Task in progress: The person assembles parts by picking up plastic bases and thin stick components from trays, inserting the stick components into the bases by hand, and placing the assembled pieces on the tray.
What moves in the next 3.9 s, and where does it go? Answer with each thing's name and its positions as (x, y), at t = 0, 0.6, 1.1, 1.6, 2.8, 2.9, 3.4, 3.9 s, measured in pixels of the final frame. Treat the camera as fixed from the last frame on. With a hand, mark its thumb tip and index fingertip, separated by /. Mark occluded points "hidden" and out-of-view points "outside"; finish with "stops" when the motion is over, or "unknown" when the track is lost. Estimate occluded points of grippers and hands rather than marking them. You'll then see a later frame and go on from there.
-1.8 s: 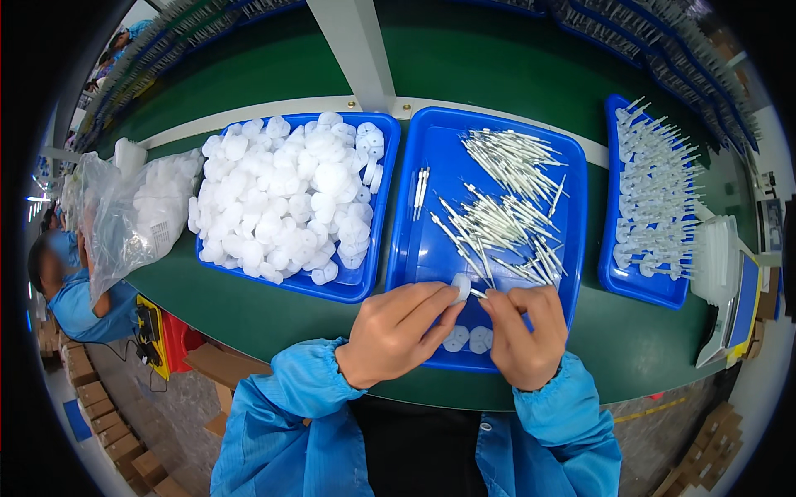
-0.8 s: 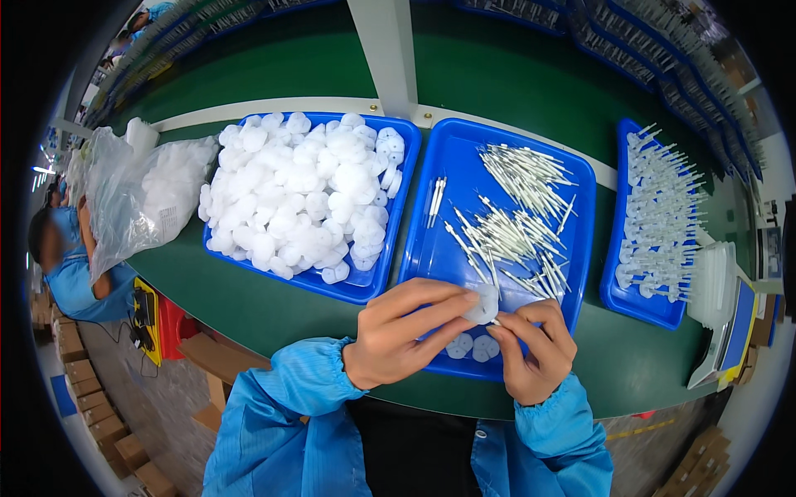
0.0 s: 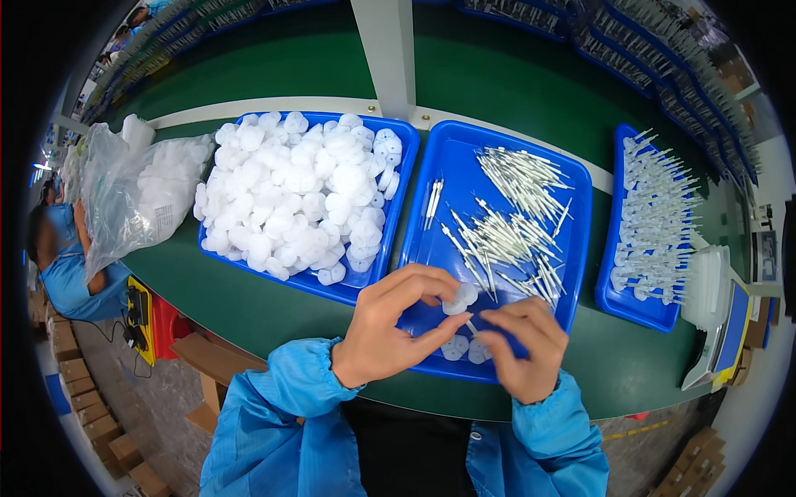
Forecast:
white plastic base: (460, 298) (455, 297) (463, 294) (465, 292) (468, 300) (469, 300) (473, 302) (478, 305)
thin white stick component: hidden (498, 294) (494, 309) (481, 304) (483, 307) (485, 308) (485, 308) (489, 320)
left hand: (463, 323)/(454, 300) (453, 311)/(454, 289) (454, 301)/(458, 280) (453, 304)/(456, 281) (460, 320)/(460, 303) (458, 318)/(458, 301) (463, 324)/(464, 307) (462, 324)/(477, 296)
right hand: (483, 328)/(489, 313) (505, 303)/(512, 294) (504, 321)/(506, 304) (487, 322)/(491, 300) (491, 321)/(495, 306) (497, 319)/(500, 306) (490, 321)/(495, 306) (481, 328)/(489, 313)

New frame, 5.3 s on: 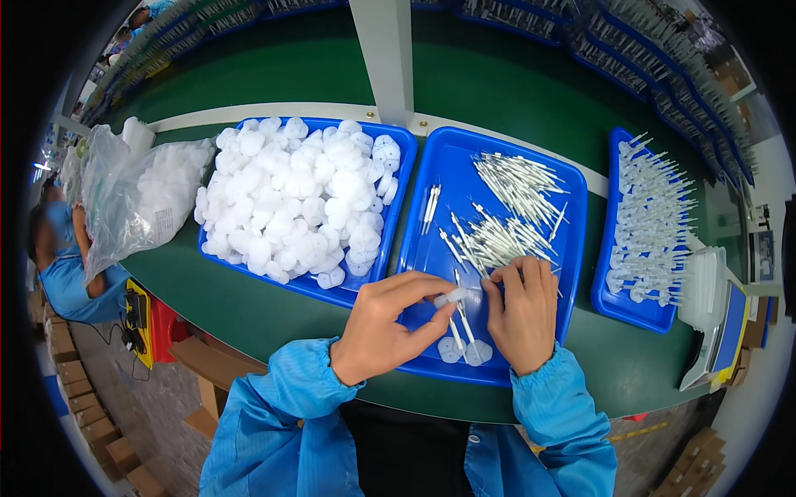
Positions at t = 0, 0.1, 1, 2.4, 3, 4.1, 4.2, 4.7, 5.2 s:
white plastic base: (450, 297) (450, 295) (457, 293) (469, 306) (475, 305) (634, 304) (628, 301) stops
white plastic base: (450, 349) (450, 349) (450, 349) (450, 349) (450, 349) (450, 349) (450, 349) (451, 354) (450, 330)
thin white stick component: (456, 335) (455, 334) (464, 331) (474, 346) (476, 335) hidden hidden hidden hidden
thin white stick component: (468, 328) (468, 326) (478, 325) (478, 352) hidden hidden hidden hidden hidden
left hand: (449, 310)/(450, 288) (449, 308)/(450, 286) (452, 308)/(454, 285) (457, 325)/(458, 307) (458, 329)/(473, 298) (442, 367)/(455, 344) (442, 367)/(455, 344) (444, 365)/(451, 349) (447, 340)/(456, 323)
right hand: (490, 286)/(500, 276) (501, 282)/(510, 276) (488, 322)/(490, 306) (490, 319)/(494, 305) (478, 331)/(485, 313) (647, 322)/(648, 306) (643, 321)/(642, 303) (571, 319)/(576, 306) (521, 310)/(526, 303)

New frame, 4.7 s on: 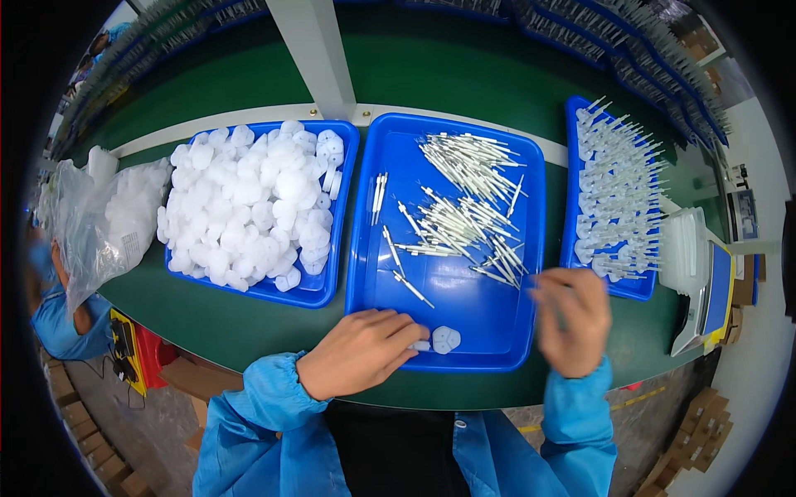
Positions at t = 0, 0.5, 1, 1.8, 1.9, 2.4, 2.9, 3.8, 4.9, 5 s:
white plastic base: (420, 344) (414, 320) (417, 289) (416, 282) (419, 283) (417, 276) (412, 277) (422, 291) stops
thin white stick component: hidden (476, 284) (467, 289) (442, 286) (443, 287) (440, 287) (440, 289) (441, 297) (451, 307) (449, 307)
left hand: (416, 356)/(421, 339) (413, 330)/(420, 312) (415, 298)/(417, 275) (415, 298)/(417, 276) (415, 300)/(417, 278) (409, 294)/(414, 274) (408, 295)/(406, 270) (414, 307)/(414, 293) (420, 314)/(425, 285) (420, 312)/(430, 280)
right hand: (543, 296)/(546, 282) (490, 292)/(494, 284) (474, 300)/(477, 273) (449, 299)/(450, 283) (449, 299)/(450, 283) (450, 301)/(448, 282) (447, 303)/(450, 286) (452, 306)/(452, 292) (441, 318)/(446, 298) (442, 315)/(445, 297)

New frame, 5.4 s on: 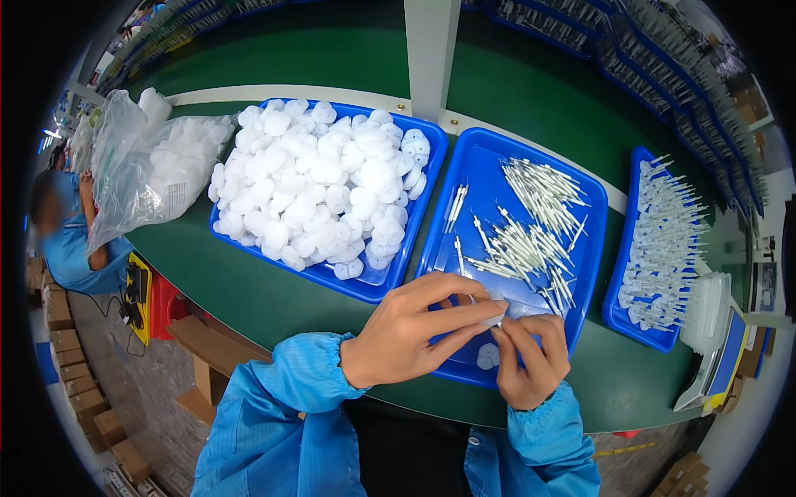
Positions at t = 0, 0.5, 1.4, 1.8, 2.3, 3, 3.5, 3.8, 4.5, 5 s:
white plastic base: (493, 313) (492, 315) (482, 299) (482, 297) (478, 297) (484, 306) (488, 310) (493, 312) (495, 314) (474, 307)
thin white stick component: (500, 324) (492, 328) (477, 335) (484, 336) (486, 330) (488, 339) (490, 346) (494, 348) (484, 344) (476, 341)
thin white stick component: hidden hidden (499, 311) (499, 309) (495, 313) (497, 313) (499, 317) (503, 321) (501, 332) (488, 338)
left hand: (476, 334)/(496, 307) (485, 339)/(489, 317) (471, 306)/(475, 287) (471, 310)/(475, 287) (470, 313)/(473, 289) (475, 322)/(478, 305) (477, 328)/(479, 310) (479, 329)/(485, 311) (474, 332)/(490, 310) (477, 323)/(480, 294)
right hand: (494, 331)/(501, 316) (487, 340)/(500, 326) (507, 325)/(513, 307) (504, 323)/(512, 305) (499, 327)/(508, 311) (502, 326)/(507, 313) (506, 326)/(509, 316) (503, 330)/(510, 318) (492, 336)/(503, 322) (520, 319)/(532, 307)

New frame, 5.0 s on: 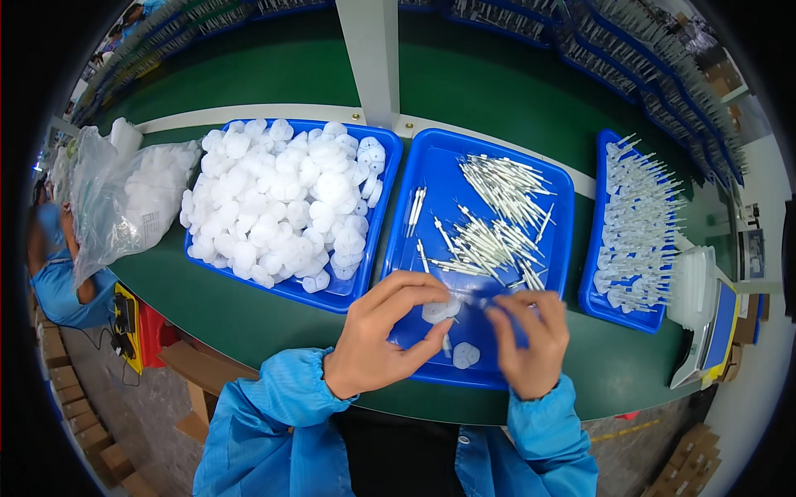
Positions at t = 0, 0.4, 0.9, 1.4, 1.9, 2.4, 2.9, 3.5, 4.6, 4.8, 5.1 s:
white plastic base: (440, 308) (440, 307) (450, 298) (448, 299) (452, 305) (455, 309) (458, 313) (469, 316) (650, 315) (658, 314) (643, 308)
thin white stick component: (446, 342) (440, 349) (449, 334) (453, 335) (459, 341) (464, 344) (461, 351) hidden hidden hidden hidden
thin white stick component: (459, 338) (448, 344) (466, 331) (469, 330) (474, 332) (467, 349) (466, 359) hidden hidden hidden hidden
thin white stick component: hidden (519, 284) (472, 309) (468, 316) (469, 316) (470, 315) (471, 316) (478, 333) hidden hidden hidden
left hand: (446, 324)/(444, 295) (440, 321)/(439, 302) (436, 306)/(440, 285) (442, 312)/(441, 291) (444, 323)/(443, 300) (449, 326)/(446, 306) (446, 330)/(448, 313) (452, 336)/(457, 318) (450, 377)/(471, 352) (444, 372)/(471, 350) (442, 367)/(460, 352)
right hand: (493, 315)/(503, 303) (525, 295)/(532, 290) (482, 323)/(485, 303) (477, 326)/(480, 309) (478, 327)/(481, 312) (477, 324)/(476, 312) (479, 330)/(483, 313) (474, 338)/(479, 321) (657, 330)/(659, 321) (667, 324)/(668, 313) (660, 315)/(661, 300)

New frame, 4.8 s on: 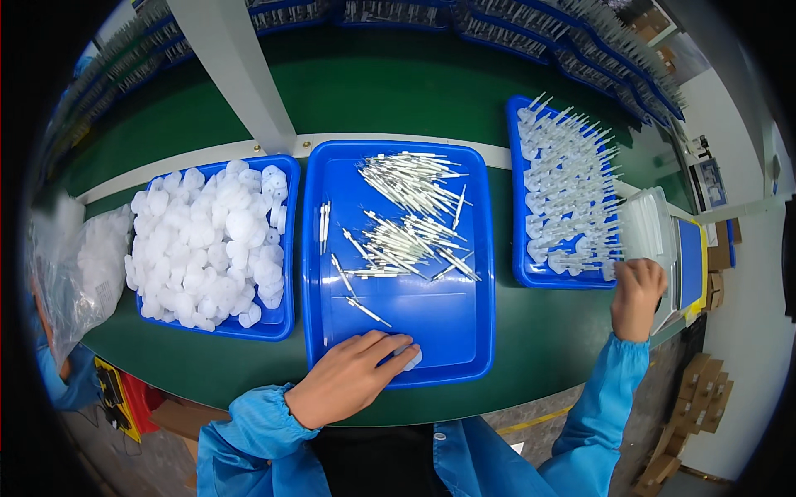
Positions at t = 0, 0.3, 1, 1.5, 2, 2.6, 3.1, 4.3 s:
white plastic base: (609, 270) (590, 268) stops
white plastic base: (409, 357) (400, 363) (366, 357) (362, 308) (363, 304) (364, 308) (369, 314) (376, 319)
thin white stick component: (367, 311) (367, 311) (371, 306) (389, 310) (386, 315) (388, 313) (392, 314) (402, 329)
left hand: (395, 377)/(414, 350) (390, 372)/(404, 355) (374, 368)/(377, 348) (363, 318)/(368, 296) (360, 324)/(363, 301) (364, 322)/(356, 307) (373, 334)/(368, 317) (373, 339)/(375, 315)
right hand: (626, 276)/(624, 265) (617, 268)/(613, 253) (385, 317)/(389, 307) (405, 321)/(398, 304) (396, 328)/(393, 310) (398, 325)/(393, 307) (402, 325)/(399, 311) (396, 336)/(393, 320)

